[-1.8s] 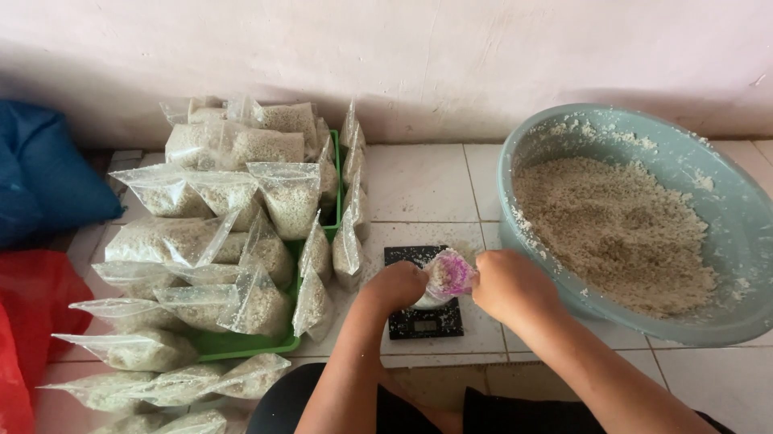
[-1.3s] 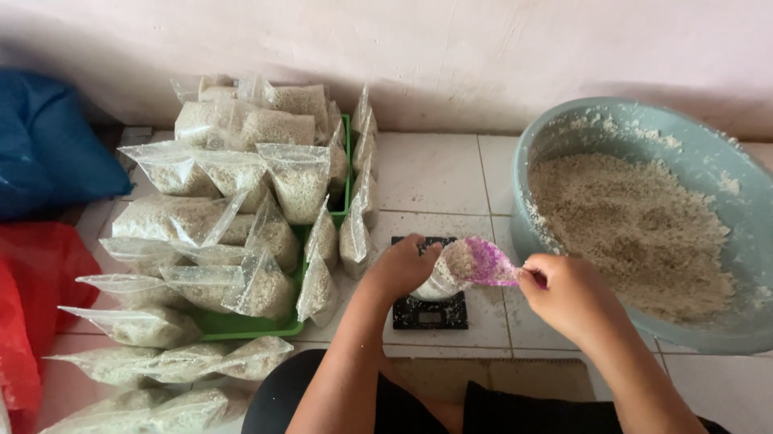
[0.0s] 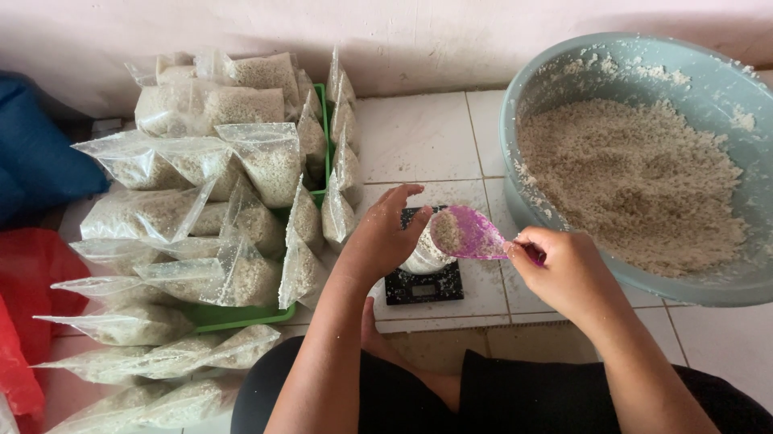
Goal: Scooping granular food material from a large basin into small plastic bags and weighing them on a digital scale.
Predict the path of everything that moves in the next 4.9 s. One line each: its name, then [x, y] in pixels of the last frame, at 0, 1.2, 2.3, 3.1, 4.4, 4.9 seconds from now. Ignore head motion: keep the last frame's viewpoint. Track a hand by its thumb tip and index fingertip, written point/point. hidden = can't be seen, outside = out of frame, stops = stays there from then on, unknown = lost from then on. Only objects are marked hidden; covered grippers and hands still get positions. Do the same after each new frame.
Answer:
pink plastic scoop: [483, 240] [682, 163] [504, 221] [441, 232] [457, 250] [472, 249]
left hand: [426, 210]/[418, 189] [418, 209]/[412, 187] [414, 216]/[403, 213] [422, 242]/[409, 244] [429, 228]/[409, 230] [430, 231]/[407, 228]
right hand: [517, 249]/[519, 261] [698, 211]/[705, 190] [543, 253]/[541, 235] [462, 253]/[461, 267] [495, 258]/[509, 282] [509, 273]/[515, 277]

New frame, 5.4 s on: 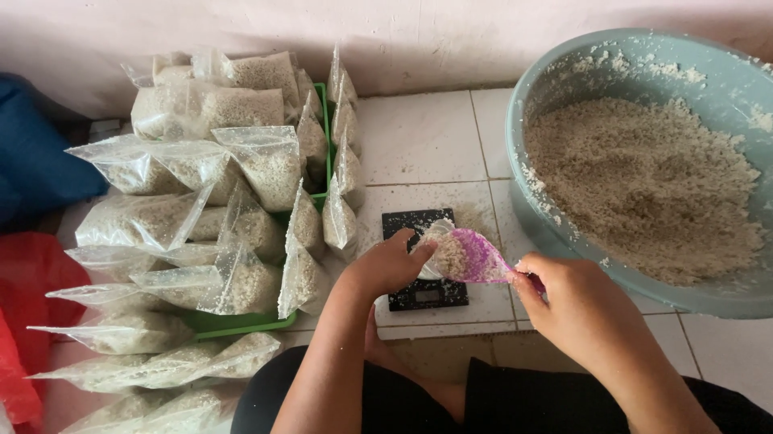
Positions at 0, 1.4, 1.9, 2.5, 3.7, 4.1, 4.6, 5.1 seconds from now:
pink plastic scoop: [483, 262] [494, 252] [600, 199] [645, 175] [438, 242] [439, 251] [454, 256] [470, 255]
left hand: [428, 247]/[407, 236] [426, 220]/[415, 209] [411, 213]/[405, 198] [412, 208]/[407, 194] [425, 241]/[415, 257] [416, 258]/[412, 253] [427, 245]/[411, 247] [426, 244]/[408, 244]
right hand: [522, 287]/[523, 289] [537, 276]/[531, 277] [657, 227]/[636, 228] [671, 210]/[668, 201] [465, 272]/[466, 279] [466, 260]/[466, 273] [492, 270]/[498, 282] [517, 277]/[517, 279]

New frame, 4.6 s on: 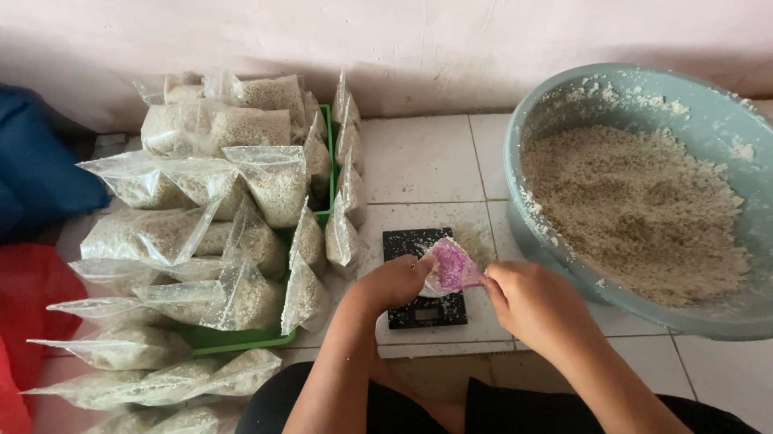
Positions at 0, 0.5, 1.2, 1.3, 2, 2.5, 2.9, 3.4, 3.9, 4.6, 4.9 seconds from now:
pink plastic scoop: [457, 269] [473, 267] [482, 269] [483, 269] [489, 266] [530, 244] [629, 200] [607, 207] [513, 244] [438, 255] [441, 263]
left hand: [429, 258]/[413, 259] [429, 256]/[410, 256] [427, 257]/[408, 250] [428, 256]/[408, 249] [428, 251]/[408, 245] [432, 239]/[415, 220] [435, 242]/[424, 213] [432, 233]/[423, 204] [425, 246]/[383, 255] [422, 268]/[410, 264] [420, 257]/[403, 263]
right hand: [494, 282]/[499, 294] [518, 290]/[518, 292] [531, 295]/[526, 293] [532, 293]/[529, 290] [538, 289]/[529, 286] [587, 267]/[579, 265] [672, 233]/[667, 222] [641, 234]/[638, 225] [562, 271]/[561, 267] [460, 262]/[469, 277] [465, 264]/[471, 278]

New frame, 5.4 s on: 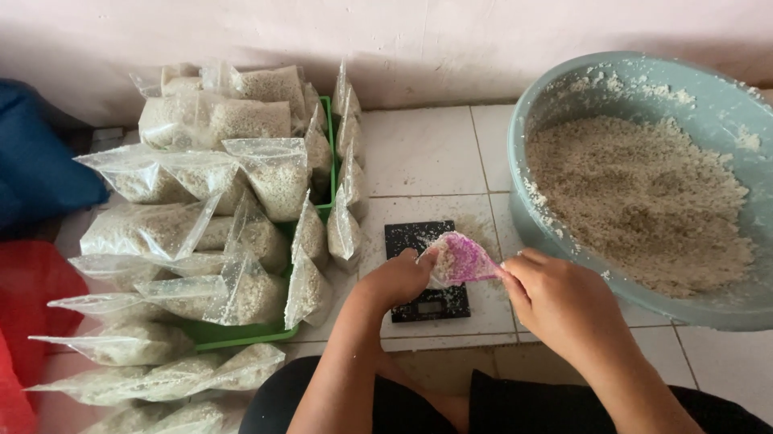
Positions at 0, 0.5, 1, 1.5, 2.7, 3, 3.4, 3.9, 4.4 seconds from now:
pink plastic scoop: [466, 262] [493, 257] [502, 253] [505, 251] [633, 181] [561, 208] [456, 251] [447, 259] [457, 260]
left hand: [428, 253]/[411, 260] [431, 249]/[409, 252] [431, 250]/[407, 248] [434, 240]/[408, 234] [410, 227]/[403, 210] [415, 233]/[384, 239] [433, 254]/[409, 301] [423, 250]/[411, 282] [425, 251]/[408, 276]
right hand: [513, 278]/[514, 280] [542, 279]/[541, 275] [553, 269]/[549, 264] [556, 268]/[549, 261] [660, 220]/[663, 210] [616, 242]/[608, 232] [497, 278]/[487, 269] [478, 262]/[481, 280] [494, 275]/[503, 285]

